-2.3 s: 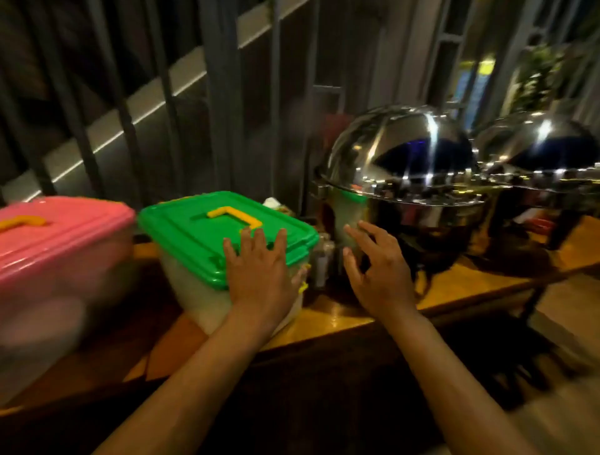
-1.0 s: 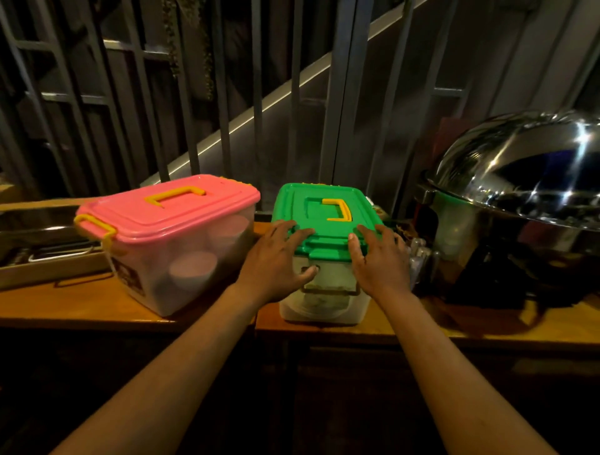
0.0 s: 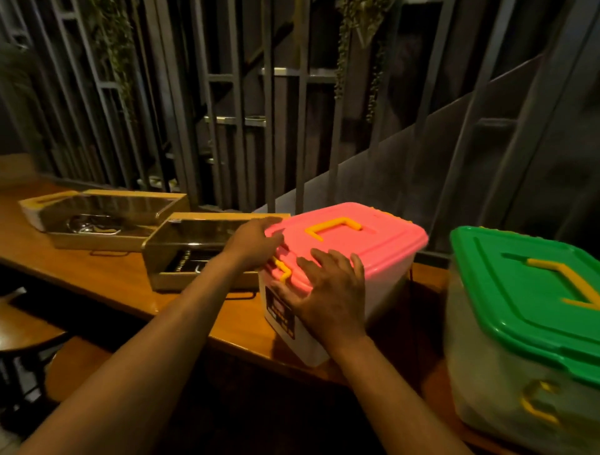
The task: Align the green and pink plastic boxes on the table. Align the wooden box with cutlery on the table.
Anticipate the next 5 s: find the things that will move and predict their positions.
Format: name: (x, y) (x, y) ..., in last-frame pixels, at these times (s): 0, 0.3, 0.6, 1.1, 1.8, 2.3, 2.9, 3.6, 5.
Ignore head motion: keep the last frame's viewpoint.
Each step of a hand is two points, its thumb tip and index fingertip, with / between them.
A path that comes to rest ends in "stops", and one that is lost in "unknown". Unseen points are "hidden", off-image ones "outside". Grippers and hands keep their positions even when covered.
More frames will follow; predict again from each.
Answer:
plastic box with pink lid: (342, 267) (338, 269) (348, 279) (384, 286) (396, 284) stops
wooden box of chopsticks: (199, 251) (199, 251) (199, 251) (199, 251) (199, 251) (199, 251) (224, 248) (243, 263) (294, 274)
left hand: (284, 232)/(281, 220) (283, 233)/(280, 223) (300, 245)/(289, 234) (350, 263)/(330, 243) (290, 267)/(289, 248) (155, 243)/(156, 232) (161, 238)/(158, 223) (180, 228)/(181, 229) (206, 275)/(209, 268)
right hand: (280, 278)/(298, 262) (283, 277)/(299, 264) (326, 301)/(336, 278) (417, 316)/(422, 291) (327, 283)/(333, 260) (185, 260)/(193, 241) (179, 252)/(192, 238) (163, 270)/(188, 243) (268, 310)/(279, 275)

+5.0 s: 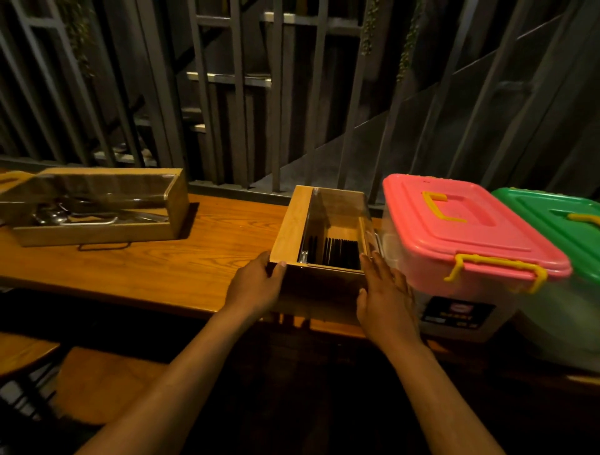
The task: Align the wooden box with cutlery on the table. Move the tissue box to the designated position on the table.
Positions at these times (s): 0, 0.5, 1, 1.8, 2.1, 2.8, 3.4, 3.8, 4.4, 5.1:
wooden box of chopsticks: (328, 249) (382, 252) stops
wooden box of metal ladles: (98, 206) (98, 206) (98, 206) (118, 206) (95, 207) (120, 213) (200, 233) (234, 236) (249, 237) (279, 247)
white tissue box with orange top: (11, 180) (11, 180) (11, 180) (11, 180) (11, 180) (11, 180) (11, 180) (11, 180) (11, 180) outside
left hand: (281, 260)/(273, 252) (107, 271)/(100, 237) outside (9, 189)/(11, 187) outside/(9, 208) (15, 201)/(22, 192) (108, 221)/(105, 212) (156, 229)/(149, 219) (154, 228)/(156, 218) outside
right hand: (360, 288)/(363, 252) (184, 259)/(195, 227) (28, 241)/(42, 215) (48, 232)/(62, 208) outside/(23, 198) (37, 228)/(53, 203) (133, 253)/(153, 227) (187, 258)/(203, 231) (180, 250)/(197, 225) outside

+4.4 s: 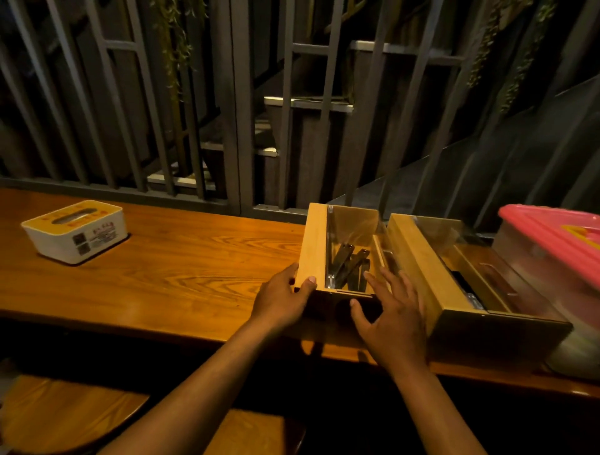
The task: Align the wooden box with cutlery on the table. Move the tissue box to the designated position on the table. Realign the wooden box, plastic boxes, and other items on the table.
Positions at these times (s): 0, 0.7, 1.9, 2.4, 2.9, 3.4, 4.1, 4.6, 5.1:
wooden box of metal ladles: (342, 267) (373, 278) (373, 278) (373, 278) (373, 278) (373, 278) (373, 278) (348, 267) (340, 258)
white tissue box with orange top: (76, 231) (73, 227) (208, 275) (240, 272) (264, 229) (274, 214) stops
left hand: (308, 272)/(295, 258) (74, 243)/(55, 220) (199, 296)/(188, 257) (218, 285)/(224, 267) (247, 241)/(255, 225) (261, 222)/(266, 205) (262, 224)/(266, 202) (330, 287)/(326, 256) (327, 280)/(318, 248)
right hand: (348, 298)/(360, 269) (89, 288)/(98, 264) (221, 291)/(215, 268) (238, 290)/(252, 282) (280, 241)/(282, 235) (290, 225)/(290, 217) (288, 211)/(293, 198) (343, 303)/(361, 258) (347, 294)/(358, 248)

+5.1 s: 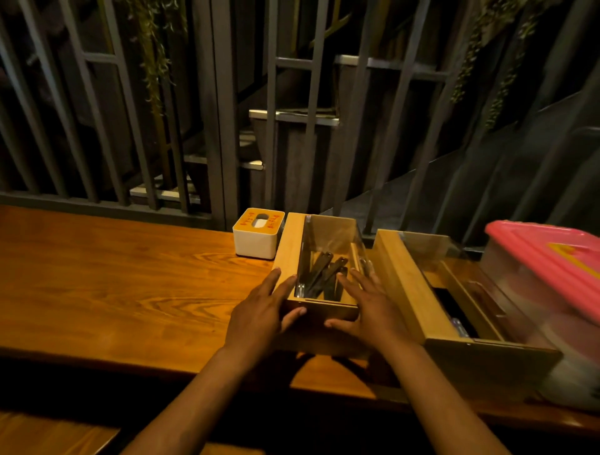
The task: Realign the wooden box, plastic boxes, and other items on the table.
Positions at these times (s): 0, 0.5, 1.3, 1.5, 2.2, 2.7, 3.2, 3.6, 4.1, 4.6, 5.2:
plastic box with pink lid: (551, 291) (551, 291) (551, 291) (551, 291) (551, 291) (551, 291) (551, 291) (551, 291) (551, 291) (513, 291) (494, 281)
wooden box of chopsticks: (455, 308) (455, 308) (455, 308) (455, 308) (428, 298) (407, 287) (404, 267) (407, 264) (418, 269) stops
wooden box of metal ladles: (323, 277) (318, 264) (315, 255) (315, 254) (303, 256) stops
left hand: (305, 306)/(295, 271) (296, 282)/(289, 252) (294, 270)/(287, 243) (294, 275)/(287, 247) (479, 351)/(465, 314) (425, 316)/(423, 292) (407, 284)/(405, 267) (401, 277)/(400, 259) (448, 297)/(446, 276) outside outside
right hand: (326, 320)/(338, 269) (318, 296)/(331, 253) (316, 283)/(328, 243) (320, 289)/(331, 249) (497, 370)/(491, 306) (453, 333)/(453, 284) (431, 302)/(434, 261) (428, 298)/(431, 257) (482, 306)/(472, 278) outside outside

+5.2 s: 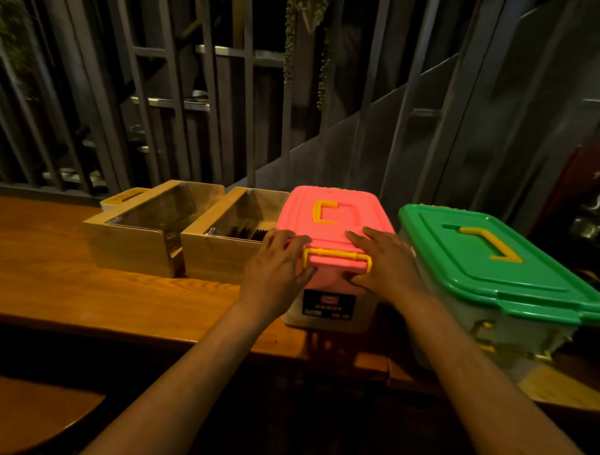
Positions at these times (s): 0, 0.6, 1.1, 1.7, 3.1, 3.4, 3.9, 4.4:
plastic box with green lid: (492, 279) (492, 279) (492, 279) (492, 279) (436, 258) (426, 245) (421, 236) (419, 235)
plastic box with pink lid: (333, 251) (328, 232) (328, 228) stops
left hand: (314, 267)/(306, 240) (308, 234)/(302, 212) (308, 231)/(302, 209) (323, 234)/(318, 207) (453, 280)/(437, 250) (437, 263)/(422, 235) (427, 248)/(413, 223) (427, 247)/(415, 223)
right hand: (346, 280)/(348, 230) (334, 247)/(339, 208) (333, 242)/(339, 205) (344, 245)/(356, 215) (478, 283)/(486, 241) (459, 268)/(469, 231) (449, 253)/(458, 220) (449, 252)/(459, 217)

